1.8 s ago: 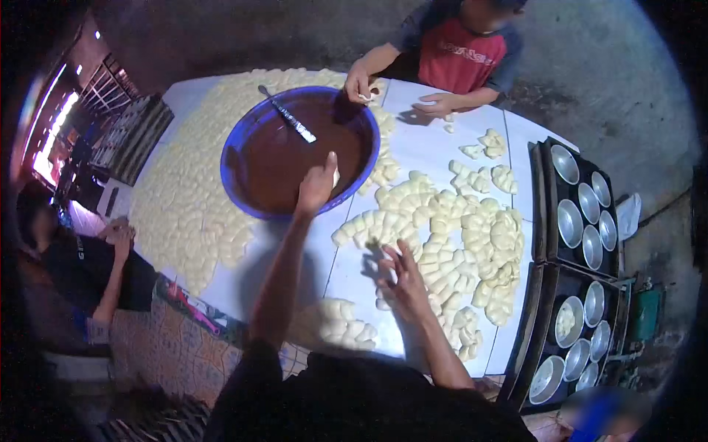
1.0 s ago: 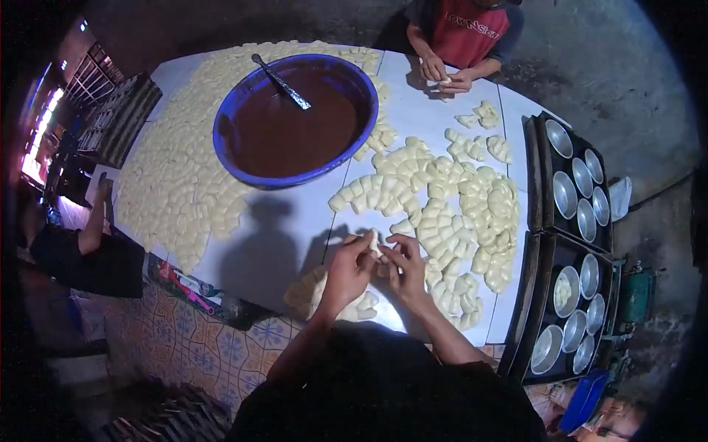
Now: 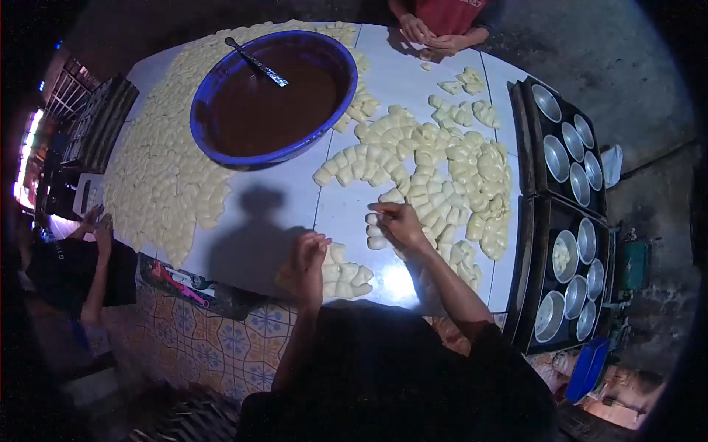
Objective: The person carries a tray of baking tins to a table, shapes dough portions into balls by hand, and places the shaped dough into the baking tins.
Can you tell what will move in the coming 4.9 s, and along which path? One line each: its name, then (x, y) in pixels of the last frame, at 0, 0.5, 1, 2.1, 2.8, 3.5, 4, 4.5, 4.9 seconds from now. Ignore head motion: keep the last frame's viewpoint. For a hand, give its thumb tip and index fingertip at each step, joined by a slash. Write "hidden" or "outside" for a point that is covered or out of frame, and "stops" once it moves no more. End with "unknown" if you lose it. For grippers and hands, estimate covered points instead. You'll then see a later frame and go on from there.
pale dough piece: hidden (419, 238) (386, 258) (370, 266) (368, 276) (333, 266) (369, 249) (366, 260) (380, 214)
left hand: (324, 248)/(318, 236) (326, 256)/(325, 251) (380, 262)/(382, 243) (363, 271)/(365, 265) (363, 275)/(362, 276) (330, 259)/(334, 251) (359, 248)/(355, 221) (347, 249)/(358, 242) (373, 220)/(378, 206)
right hand: (381, 218)/(374, 209) (410, 254)/(409, 242) (387, 267)/(388, 249) (385, 277)/(385, 267) (377, 282)/(379, 272) (414, 299)/(414, 296) (371, 256)/(369, 242) (353, 262)/(346, 238) (393, 219)/(390, 195)

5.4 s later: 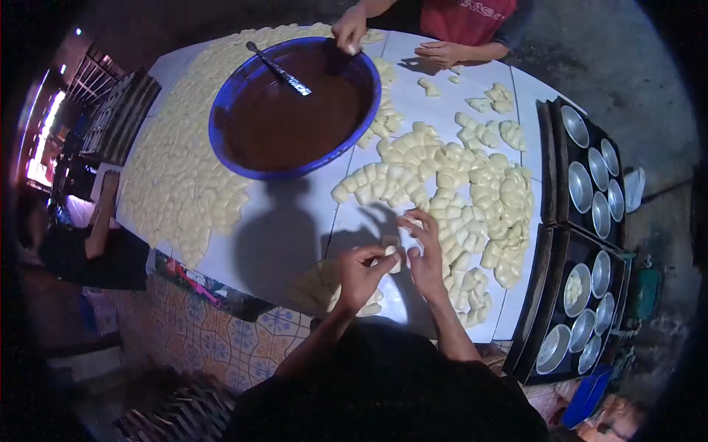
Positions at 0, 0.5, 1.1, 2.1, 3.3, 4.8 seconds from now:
pale dough piece: (392, 259) (344, 140) (376, 223) (378, 283) (406, 245) (406, 245)
pale dough piece: hidden hidden hidden hidden (432, 259) (387, 185)
left hand: (386, 257)/(388, 250) (331, 128)/(334, 115) (362, 201)/(363, 187) (376, 285)/(378, 279) (360, 276)/(359, 270) (318, 164)/(369, 167)
right hand: (397, 247)/(391, 232) (407, 242)/(402, 202) (393, 221)/(383, 212) (384, 282)/(384, 275) (433, 269)/(432, 254) (403, 260)/(410, 212)

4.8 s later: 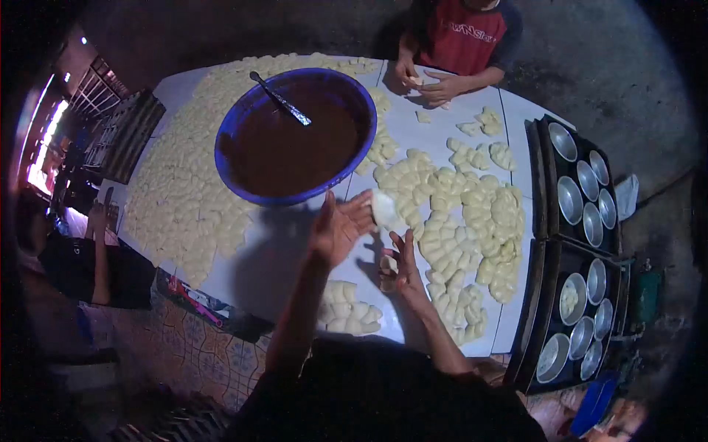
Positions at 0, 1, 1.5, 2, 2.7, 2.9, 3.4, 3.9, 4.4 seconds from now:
pale dough piece: (384, 209) (372, 266) (387, 298) (401, 281) hidden hidden hidden hidden hidden
pale dough piece: hidden hidden hidden (436, 288) (398, 285) (380, 286) (365, 181) (346, 166) (377, 273)
left hand: (320, 190)/(367, 192) (374, 280)/(374, 256) (385, 293)/(382, 287) (352, 290)/(346, 278) (379, 297)/(377, 278) (376, 290)/(374, 278) (329, 164)/(358, 166) (358, 172)/(344, 171) (377, 282)/(376, 267)
right hand: (400, 277)/(406, 233) (384, 280)/(379, 263) (385, 301)/(385, 284) (405, 290)/(411, 274) (396, 287)/(400, 272) (387, 276)/(383, 271) (402, 277)/(400, 237) (398, 254)/(398, 232) (389, 284)/(385, 270)

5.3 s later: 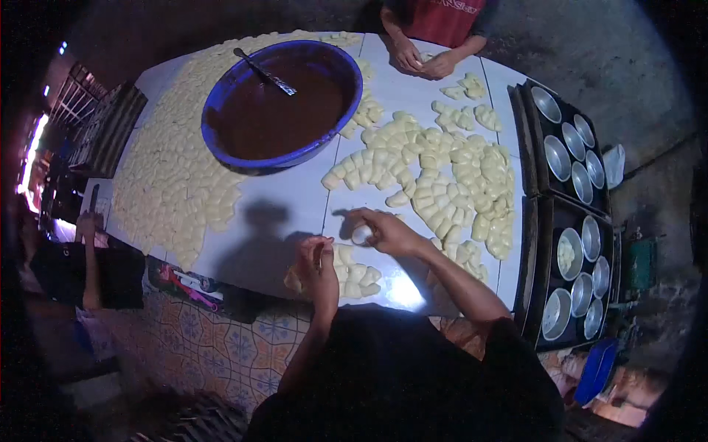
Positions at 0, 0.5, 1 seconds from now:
pale dough piece: (362, 234) (380, 229) (481, 269)
left hand: (339, 251)/(327, 236) (363, 237)/(357, 223) (362, 248)/(357, 231)
right hand: (369, 244)/(351, 221) (381, 255)/(370, 226) (486, 281)/(486, 258)

